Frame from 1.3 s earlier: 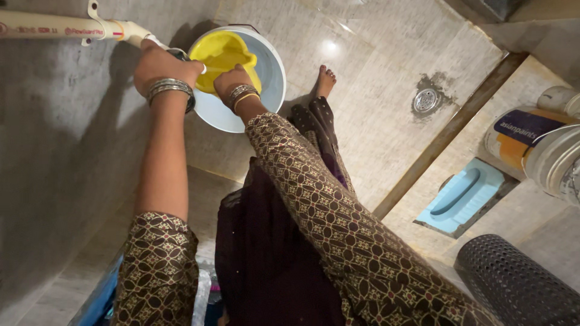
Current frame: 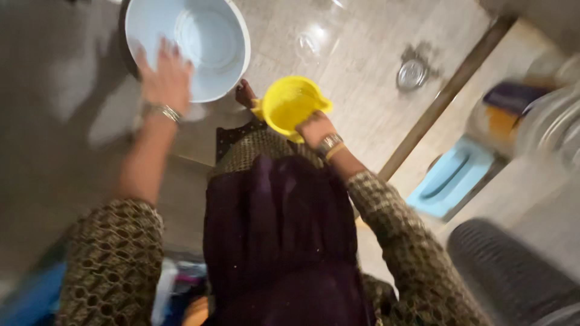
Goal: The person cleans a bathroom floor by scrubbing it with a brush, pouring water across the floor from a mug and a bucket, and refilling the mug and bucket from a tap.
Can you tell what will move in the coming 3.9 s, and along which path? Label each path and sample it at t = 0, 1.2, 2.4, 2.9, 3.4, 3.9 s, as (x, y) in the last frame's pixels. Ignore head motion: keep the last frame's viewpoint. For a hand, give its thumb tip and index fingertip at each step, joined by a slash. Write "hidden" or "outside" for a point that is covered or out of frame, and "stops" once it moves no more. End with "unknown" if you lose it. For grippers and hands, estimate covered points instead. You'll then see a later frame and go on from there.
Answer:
yellow plastic mug: (292, 107) (193, 200) (338, 198) (402, 217) (324, 120) (175, 37)
right hand: (304, 131)/(302, 132) (251, 168)/(249, 166) (352, 177)/(348, 172) (377, 174)/(380, 162) (324, 112)/(326, 104) (215, 65)/(216, 65)

